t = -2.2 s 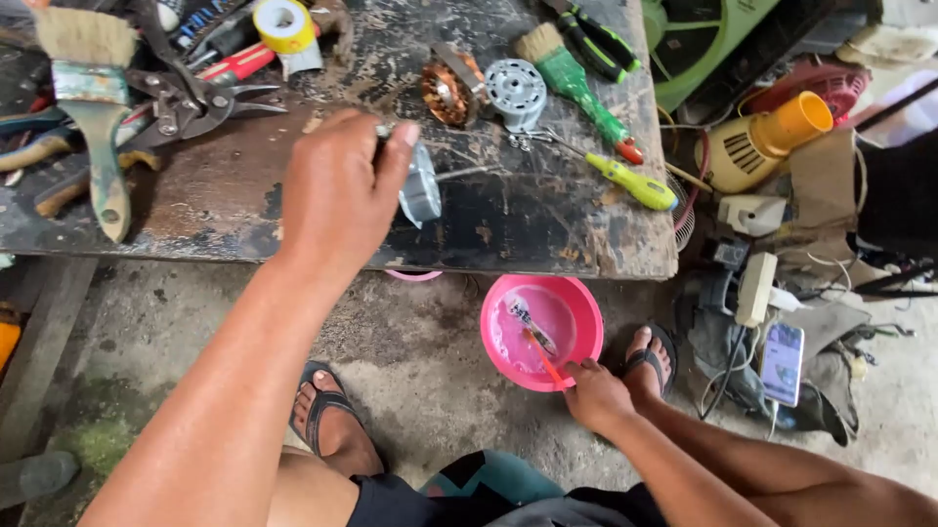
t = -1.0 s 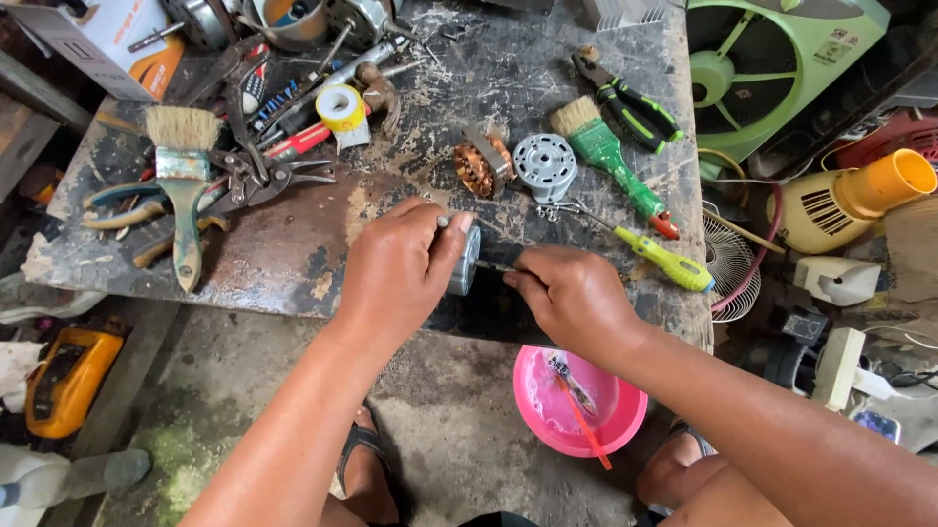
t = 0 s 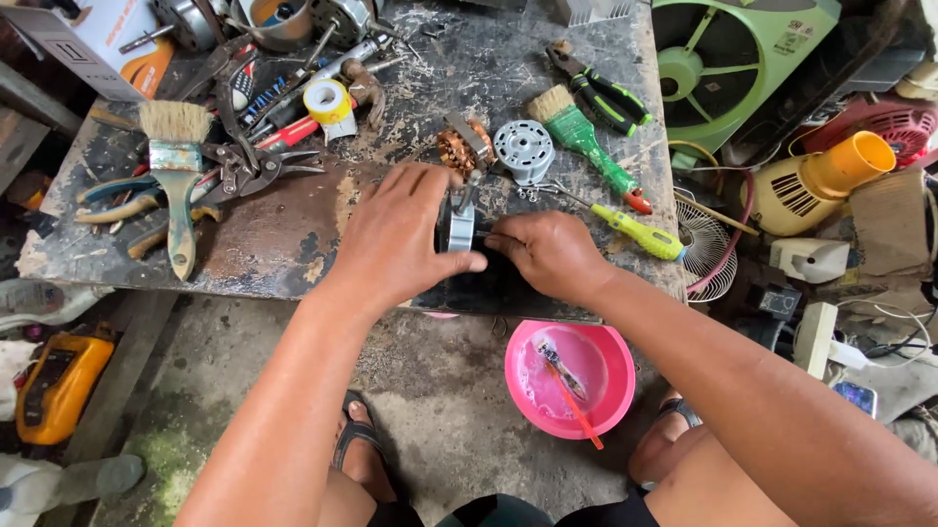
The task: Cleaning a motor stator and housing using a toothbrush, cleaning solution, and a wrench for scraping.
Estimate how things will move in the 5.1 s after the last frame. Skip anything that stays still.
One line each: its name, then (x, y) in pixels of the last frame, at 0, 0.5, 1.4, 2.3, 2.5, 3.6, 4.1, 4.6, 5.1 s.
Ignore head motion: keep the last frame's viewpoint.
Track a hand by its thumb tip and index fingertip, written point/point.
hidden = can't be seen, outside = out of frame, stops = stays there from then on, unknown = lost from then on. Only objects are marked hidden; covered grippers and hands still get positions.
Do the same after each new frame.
silver motor housing with rotor and shaft: (460, 225) (453, 226) (447, 229) (448, 230) (446, 230) (445, 227) (448, 229) (447, 242) (462, 250)
left hand: (470, 260)/(456, 185) (462, 260)/(455, 205) (466, 266)/(465, 214) (462, 268)/(466, 208) (460, 267)/(464, 208) (456, 266)/(458, 215) (457, 267)/(454, 219) (450, 222)/(461, 214) (476, 213)/(449, 233)
right hand: (495, 234)/(491, 236) (486, 241)/(491, 242) (488, 242)/(488, 240) (497, 256)/(512, 266) (503, 256)/(520, 266) (508, 248)/(505, 242) (507, 246)/(516, 245) (516, 228)/(503, 216) (515, 251)/(519, 269)

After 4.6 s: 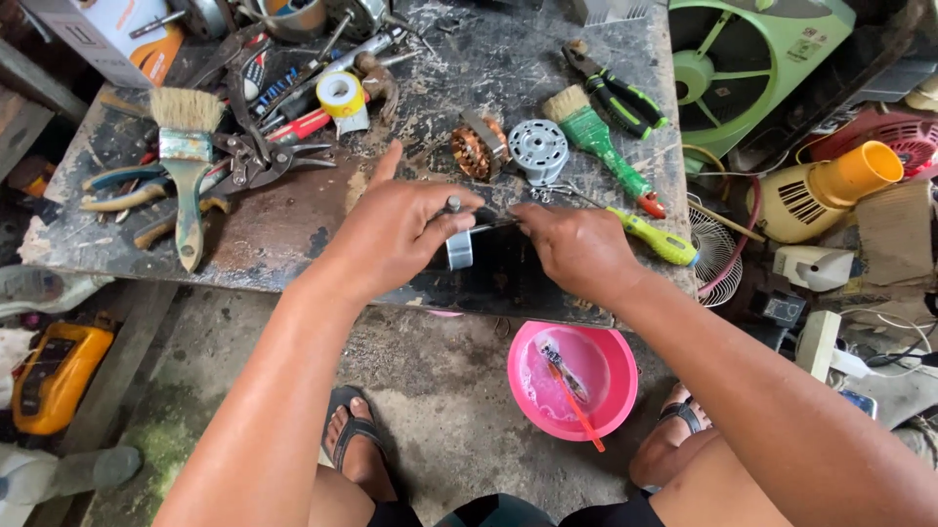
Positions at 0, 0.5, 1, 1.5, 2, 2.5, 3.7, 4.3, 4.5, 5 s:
left hand: (468, 222)/(478, 214) (494, 213)/(465, 233) (471, 205)/(448, 196) (456, 207)/(437, 221) (465, 209)/(452, 217) (462, 205)/(444, 217) (468, 266)/(454, 209) (465, 274)/(452, 224) (467, 272)/(450, 222) (467, 284)/(450, 216)
right hand: (529, 229)/(515, 216) (528, 252)/(531, 270) (529, 243)/(532, 260) (526, 259)/(538, 277) (529, 248)/(533, 256) (527, 256)/(530, 259) (534, 225)/(533, 243) (533, 232)/(536, 250) (532, 236)/(537, 254) (559, 214)/(562, 215)

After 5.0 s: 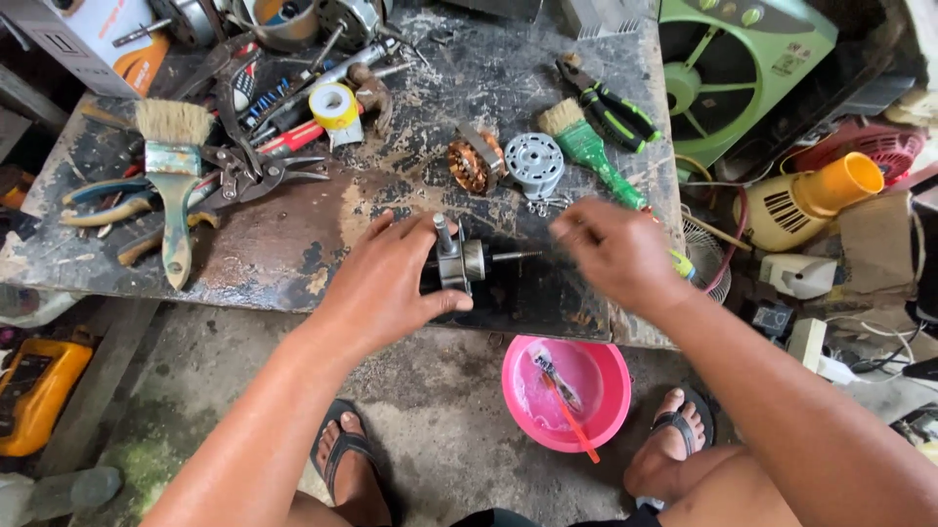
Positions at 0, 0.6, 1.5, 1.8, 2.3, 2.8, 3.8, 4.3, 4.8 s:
pliers with blue and beige handles: (117, 199) (117, 199) (117, 199) (117, 199) (117, 199) (117, 199) (128, 203) (151, 216) (152, 222)
left hand: (466, 302)/(448, 232) (462, 300)/(445, 224) (452, 297)/(430, 208) (309, 213)/(291, 181) (132, 256)/(123, 241) (160, 277)/(155, 254) (135, 230)/(117, 213) (159, 246)/(151, 243) (154, 255)/(156, 254)
right hand: (556, 229)/(559, 230) (634, 214)/(640, 196) (645, 219)/(637, 203) (645, 219)/(647, 216) (648, 221)/(648, 219) (647, 223)/(644, 215) (651, 223)/(644, 217) (647, 229)/(645, 219) (631, 246)/(636, 229)

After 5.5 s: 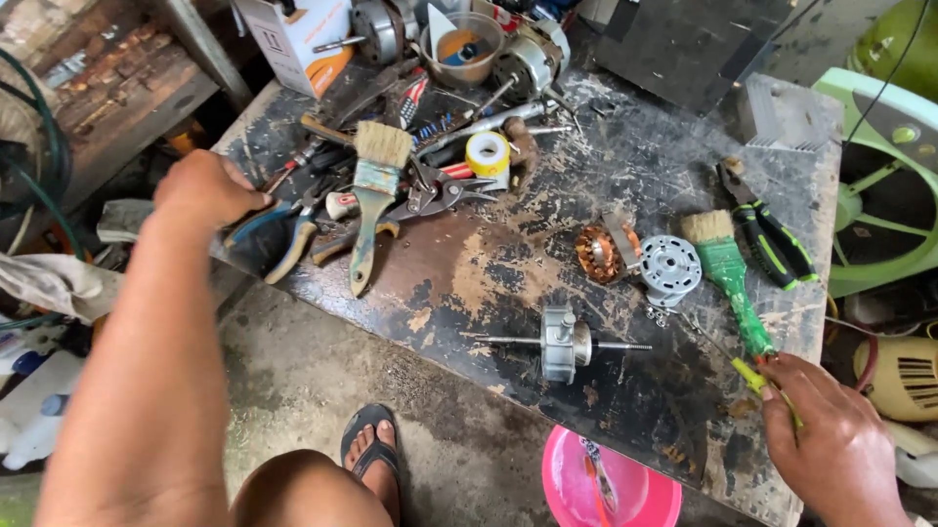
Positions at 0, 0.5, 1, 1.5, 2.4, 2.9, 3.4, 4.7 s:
silver motor housing with rotor and shaft: (561, 344) (561, 344) (561, 344) (535, 297) (522, 261) stops
red toothbrush: (604, 501) (604, 501) (604, 501) (604, 501) (605, 520) (597, 496) (608, 490) hidden
rusty open-ended wrench: hidden hidden (181, 329) (435, 432) (577, 386) (578, 385) (589, 390) (594, 392)
right hand: (772, 394)/(767, 365) (774, 389)/(763, 363) (647, 410)/(667, 356) (542, 286)/(540, 287) outside outside/(608, 525) (611, 520)/(617, 511) (598, 507)/(603, 518)

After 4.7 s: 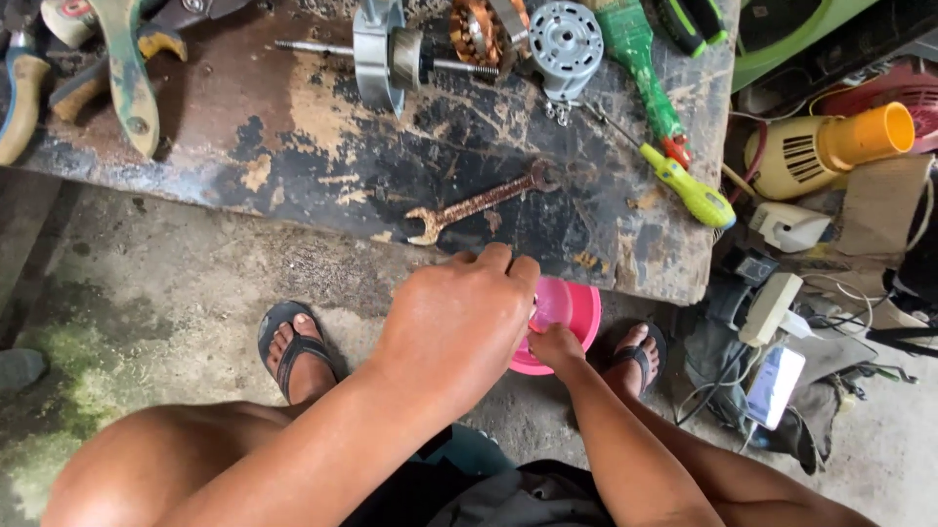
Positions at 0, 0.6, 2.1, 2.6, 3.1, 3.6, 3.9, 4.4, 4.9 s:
red toothbrush: hidden (534, 317) (554, 326) (620, 343) (557, 220) (564, 202) (552, 221) (549, 226) (559, 240)
small metal tool with pinkish handle: hidden (522, 345) (529, 318) (554, 304) (487, 174) (491, 169) (500, 177) (498, 179) (486, 211)
left hand: (482, 305)/(502, 294) (504, 359)/(508, 341) (540, 322)/(536, 316) (563, 326)/(578, 331) (502, 180)/(496, 172) (504, 160)/(479, 165) (511, 169)/(497, 160) (507, 174)/(495, 156) (489, 181)/(488, 175)
right hand: (533, 334)/(539, 342) (530, 344)/(528, 352) (566, 343)/(567, 332) (677, 386)/(646, 353) (624, 299)/(602, 256) (610, 284)/(588, 236) (603, 295)/(579, 262) (609, 288)/(580, 254) (628, 261)/(596, 231)

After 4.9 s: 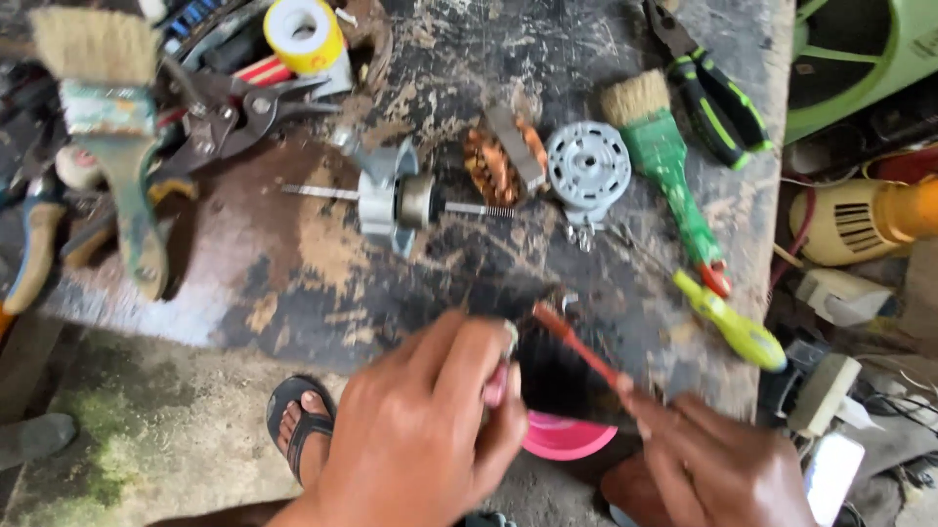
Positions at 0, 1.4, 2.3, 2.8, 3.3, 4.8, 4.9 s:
red toothbrush: (583, 351) (621, 358) (629, 358) (578, 361) (579, 328) (536, 302) (559, 286)
small metal tool with pinkish handle: (500, 366) (517, 358) (515, 338) (513, 317) (459, 304) (456, 264) (453, 265)
left hand: (500, 371)/(498, 370) (522, 368)/(509, 379) (537, 352)/(502, 355) (531, 322)/(507, 319) (467, 293)/(441, 292) (481, 284)/(445, 278) (478, 285)/(448, 280)
right hand: (661, 422)/(624, 384) (695, 417)/(676, 403) (701, 426)/(674, 408) (643, 414)/(616, 391) (636, 379)/(616, 363) (589, 362)/(570, 343) (601, 349)/(582, 330)

